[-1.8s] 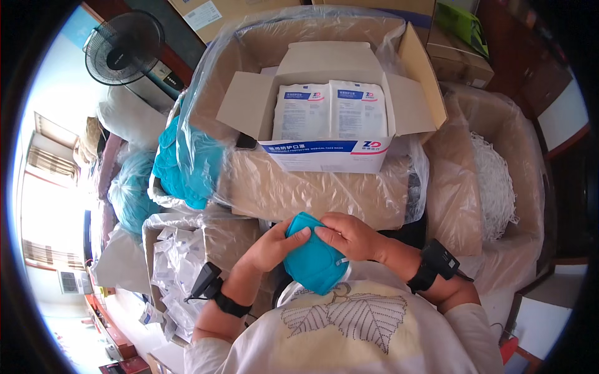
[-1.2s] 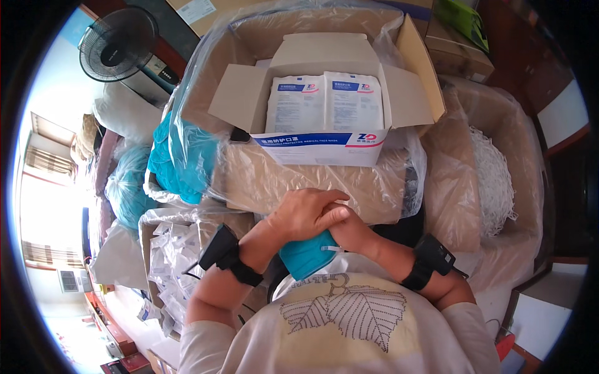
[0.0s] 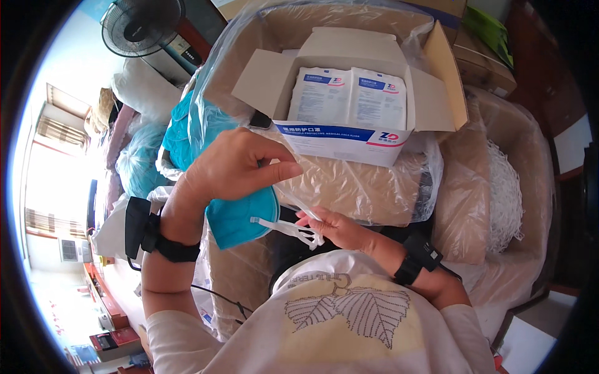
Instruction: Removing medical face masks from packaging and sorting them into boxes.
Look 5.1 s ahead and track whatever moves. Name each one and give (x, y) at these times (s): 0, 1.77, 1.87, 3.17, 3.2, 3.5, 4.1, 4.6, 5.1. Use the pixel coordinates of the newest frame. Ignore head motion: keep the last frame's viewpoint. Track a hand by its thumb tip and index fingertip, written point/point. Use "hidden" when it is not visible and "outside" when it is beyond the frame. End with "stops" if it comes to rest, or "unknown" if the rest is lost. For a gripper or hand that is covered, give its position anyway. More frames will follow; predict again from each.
teal folded face masks: (241, 215) (259, 275) (260, 276) (252, 262) (252, 262) (262, 250) (261, 256) (261, 261) (270, 237)
white elastic mask straps: (299, 229) (321, 260) (326, 263) (286, 212) (286, 212) (280, 204) (279, 221) (298, 238) (303, 202)
left hand: (291, 171)/(284, 165) (300, 263)/(296, 265) (298, 266)/(292, 266) (285, 224)/(286, 235) (285, 224)/(286, 235) (281, 205)/(283, 212) (284, 197)/(298, 212) (282, 230)/(287, 223) (291, 194)/(289, 177)
right hand: (311, 220)/(299, 220) (353, 266)/(372, 276) (362, 269)/(382, 279) (304, 209)/(297, 192) (304, 208)/(296, 193) (302, 211)/(301, 227) (306, 214)/(310, 218) (350, 256)/(355, 261) (357, 237)/(353, 240)

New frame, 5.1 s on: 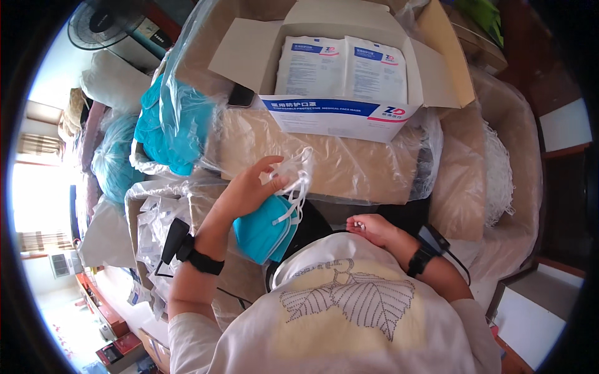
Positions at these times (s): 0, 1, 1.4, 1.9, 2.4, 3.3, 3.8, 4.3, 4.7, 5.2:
teal folded face masks: (265, 230) (276, 215) (275, 222) (294, 238) (217, 167) (254, 223) (284, 233) (280, 230) (193, 153) (258, 181)
white elastic mask straps: (298, 187) (294, 203) (291, 193) (313, 213) (333, 229) (308, 212) (327, 230) (309, 229) (328, 227) hidden
left hand: (285, 180)/(279, 160) (267, 155)/(264, 153) (271, 170)/(269, 166) (305, 194)/(297, 203) (205, 138)/(204, 148) (241, 158)/(275, 160) (298, 190)/(293, 187) (290, 173)/(281, 182) (171, 133)/(172, 137) (235, 162)/(261, 169)
right hand: (353, 217)/(348, 220) (294, 216)/(296, 203) (292, 217)/(296, 221) (305, 213)/(312, 210) (305, 254)/(312, 249) (291, 207)/(290, 185) (311, 219)/(315, 215) (299, 211)/(308, 207) (340, 230)/(339, 225) (525, 149)/(530, 142)

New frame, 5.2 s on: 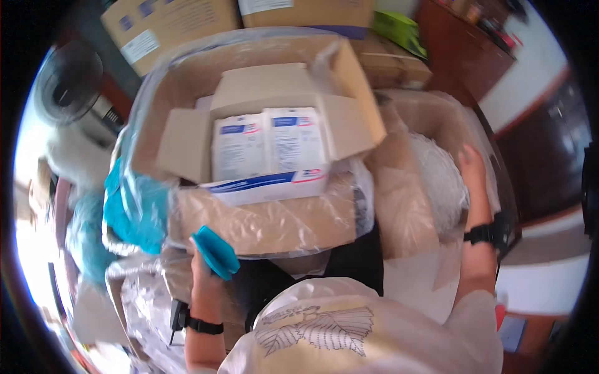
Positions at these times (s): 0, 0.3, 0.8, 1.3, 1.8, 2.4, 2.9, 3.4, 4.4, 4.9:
teal folded face masks: (216, 252) (169, 242) (115, 194) (115, 194) (115, 194) hidden hidden hidden hidden hidden
white and blue mask pouch: (295, 139) (295, 139) (295, 139) (295, 139) (295, 139) (307, 142) (284, 135) (264, 234) (250, 267) (236, 260)
teal folded face mask: hidden hidden hidden hidden hidden hidden hidden hidden (258, 241) (239, 246)
left hand: (196, 237)/(220, 239) (155, 249)/(170, 238) (127, 208)/(126, 224) (159, 203)/(147, 191) (164, 191)/(155, 177) (155, 209)/(156, 200) (220, 212)/(226, 207) (274, 206)/(270, 194) (251, 220)/(259, 225) (203, 218)/(211, 221)
right hand: (462, 154)/(466, 145) (425, 147)/(423, 143) (364, 102)/(362, 99) (305, 137)/(301, 132) (330, 150)/(326, 145) (286, 123)/(287, 110) (292, 107)/(289, 101) (295, 206)/(301, 191) (276, 275)/(285, 267) (308, 277)/(307, 260)

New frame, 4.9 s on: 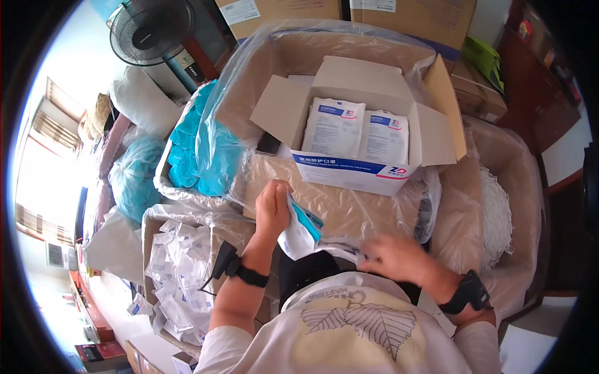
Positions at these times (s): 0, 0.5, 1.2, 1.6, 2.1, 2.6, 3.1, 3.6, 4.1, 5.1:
white and blue mask pouch: (296, 234) (302, 251) (214, 242) (187, 248) stops
teal folded face mask: (307, 220) (311, 231) (373, 111) (375, 163) (326, 203) (279, 190) (357, 229) (350, 238) (336, 245) (284, 190)
teal folded face mask: hidden hidden (387, 104) (367, 156) (319, 188) (385, 222) (345, 224) (346, 232) (333, 246) (286, 196)
white elastic mask straps: hidden hidden (361, 127) (367, 138) (315, 180) (277, 169) (377, 216) (373, 242) (351, 259) (327, 241)
left hand: (280, 184)/(285, 189) (283, 203)/(291, 205) (173, 236)/(176, 234) (227, 264)/(228, 262) (267, 243)/(276, 228) (259, 190)/(263, 182) (332, 219)/(337, 211) (347, 227)/(346, 217) (353, 196)/(343, 198) (310, 141)/(297, 137)
right hand: (363, 265)/(366, 250) (312, 235)/(315, 231) (406, 126)/(392, 119) (410, 158)/(403, 150) (366, 201)/(358, 199) (407, 237)/(401, 235) (371, 251)/(371, 243) (375, 231)/(375, 220) (349, 229)/(348, 228) (340, 258)/(329, 276)

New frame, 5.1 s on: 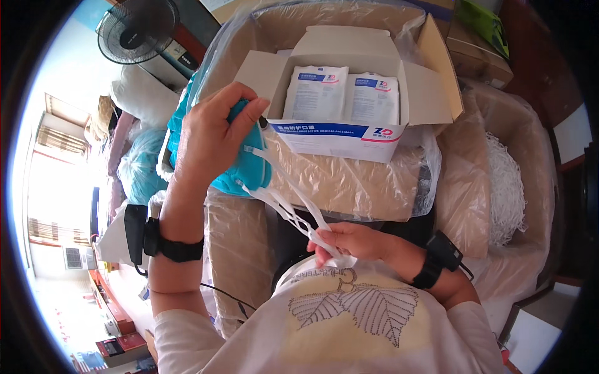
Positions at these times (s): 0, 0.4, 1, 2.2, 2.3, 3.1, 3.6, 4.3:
teal folded face mask: (242, 159) (277, 241) (289, 262) (259, 249) (261, 249) (265, 250) (260, 258) (222, 234)
teal folded face mask: (245, 165) (274, 244) (285, 264) (257, 250) (258, 250) (262, 251) (257, 259) (220, 236)
white elastic mask straps: (298, 211) (314, 231) (332, 237) (288, 199) (292, 199) (297, 205) (309, 230) (230, 195)
left hand: (263, 106)/(252, 105) (311, 217)/(310, 201) (331, 244)/(328, 239) (274, 202)/(276, 224) (278, 203)/(280, 225) (296, 213)/(302, 227) (299, 242)/(297, 242) (227, 195)/(232, 204)
right hand: (321, 231)/(312, 250) (333, 229)/(340, 227) (344, 237)/(353, 245) (364, 201)/(359, 215) (351, 193)/(344, 207) (295, 220)/(299, 233) (323, 245)/(330, 255) (393, 251)/(389, 260)

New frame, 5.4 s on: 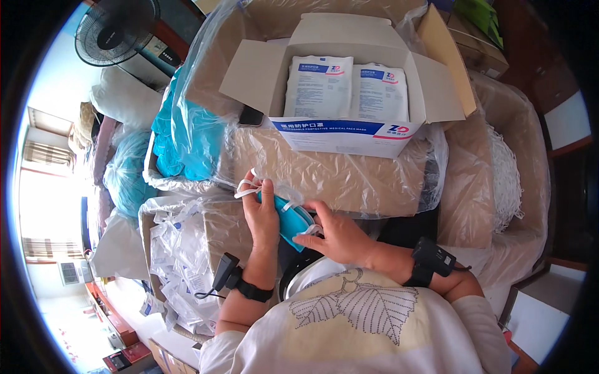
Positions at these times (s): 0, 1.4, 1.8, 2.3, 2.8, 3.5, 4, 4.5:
teal folded face mask: (292, 222) (229, 189) (243, 214) (266, 227) (300, 231) (289, 218) (230, 179) (220, 186)
teal folded face mask: (297, 218) hidden (243, 214) (266, 227) (300, 231) (289, 218) (230, 179) (220, 186)
white elastic mask straps: (281, 199) (338, 230) (297, 185) (294, 212) (326, 232) (317, 235) (354, 248) (532, 152)
left hand: (265, 180)/(256, 169) (217, 161)/(220, 170) (234, 162)/(267, 154) (273, 177)/(300, 167) (315, 196)/(300, 198) (288, 170)/(282, 182) (210, 155)/(213, 158) (200, 179)/(218, 172)
right hand: (300, 237)/(308, 216) (311, 270)/(313, 268) (310, 198)/(310, 170) (285, 214)/(287, 195) (314, 215)/(313, 206) (300, 211)/(316, 219) (339, 283)/(336, 276) (530, 162)/(533, 159)

